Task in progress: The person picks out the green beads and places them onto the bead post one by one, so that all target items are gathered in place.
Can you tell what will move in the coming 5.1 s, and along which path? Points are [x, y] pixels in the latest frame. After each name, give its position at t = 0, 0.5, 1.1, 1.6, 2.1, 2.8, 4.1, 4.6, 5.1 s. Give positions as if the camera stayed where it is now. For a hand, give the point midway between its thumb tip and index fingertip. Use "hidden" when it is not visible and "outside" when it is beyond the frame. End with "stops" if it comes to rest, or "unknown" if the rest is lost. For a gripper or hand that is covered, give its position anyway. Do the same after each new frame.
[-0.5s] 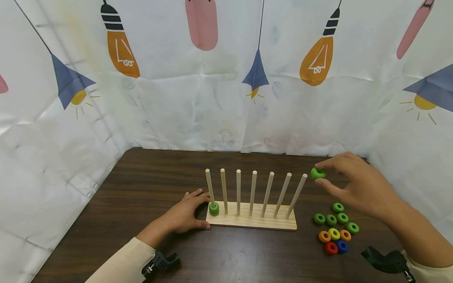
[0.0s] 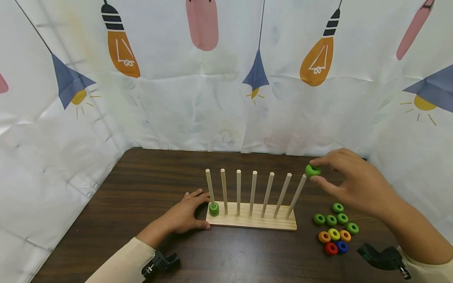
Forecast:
green bead: [313, 171] [302, 170] [291, 170] [282, 170] [272, 169] [259, 169] [240, 168] [231, 168] [222, 168]
right hand: [307, 174] [297, 174] [285, 174] [276, 174] [266, 174] [253, 174] [231, 173] [222, 171] [213, 171]

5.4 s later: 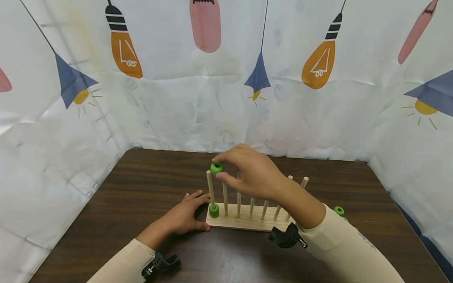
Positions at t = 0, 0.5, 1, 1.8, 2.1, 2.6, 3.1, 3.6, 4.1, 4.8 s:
green bead: [217, 168] [209, 168] [213, 205] stops
green bead: [338, 211] [338, 211] [338, 211] [338, 211] [338, 211] [338, 211] [338, 211] [338, 211] [333, 206] [322, 191]
right hand: [208, 172] [201, 172] [210, 173] [295, 160] [314, 168] [320, 195] [324, 211] [331, 211] [326, 208] [314, 195]

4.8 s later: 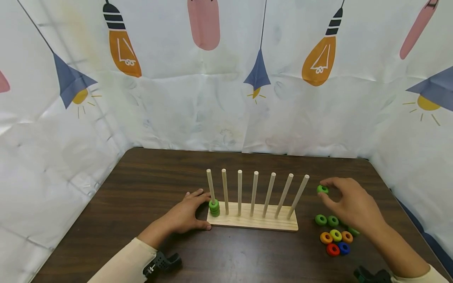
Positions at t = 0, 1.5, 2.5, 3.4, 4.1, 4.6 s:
green bead: [322, 189] [319, 173] [309, 172] [295, 171] [283, 171] [274, 171]
right hand: [315, 193] [311, 176] [300, 175] [286, 174] [275, 174] [266, 174]

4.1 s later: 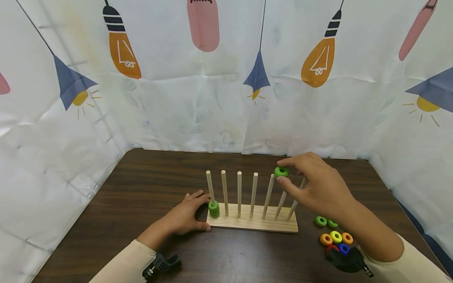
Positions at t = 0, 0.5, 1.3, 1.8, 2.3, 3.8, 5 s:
green bead: [281, 172] [273, 173] [260, 172] [251, 171] [242, 169] [215, 167] [213, 201]
right hand: [274, 175] [265, 176] [251, 174] [241, 174] [232, 171] [202, 170] [234, 164]

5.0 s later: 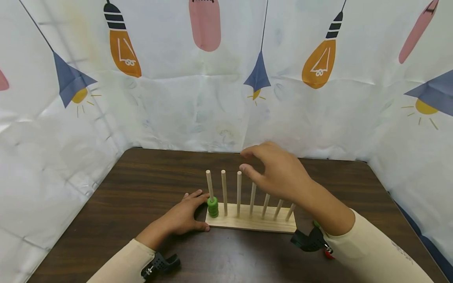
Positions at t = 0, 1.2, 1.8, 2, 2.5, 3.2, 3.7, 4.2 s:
green bead: [316, 224] [316, 224] [316, 224] [316, 224] [318, 222] [313, 213] [312, 200] [316, 192]
right hand: [234, 164] [315, 178] [312, 208] [310, 217] [310, 228] [306, 219] [306, 205] [310, 197]

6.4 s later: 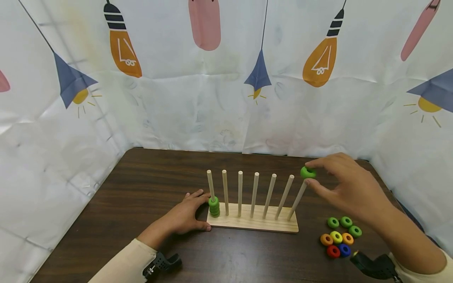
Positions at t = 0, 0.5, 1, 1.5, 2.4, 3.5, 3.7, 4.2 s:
green bead: [308, 173] [298, 172] [289, 173] [281, 173] [267, 172] [248, 169] [245, 169] [238, 169]
right hand: [302, 178] [291, 177] [283, 177] [274, 176] [259, 176] [240, 173] [236, 173] [228, 173]

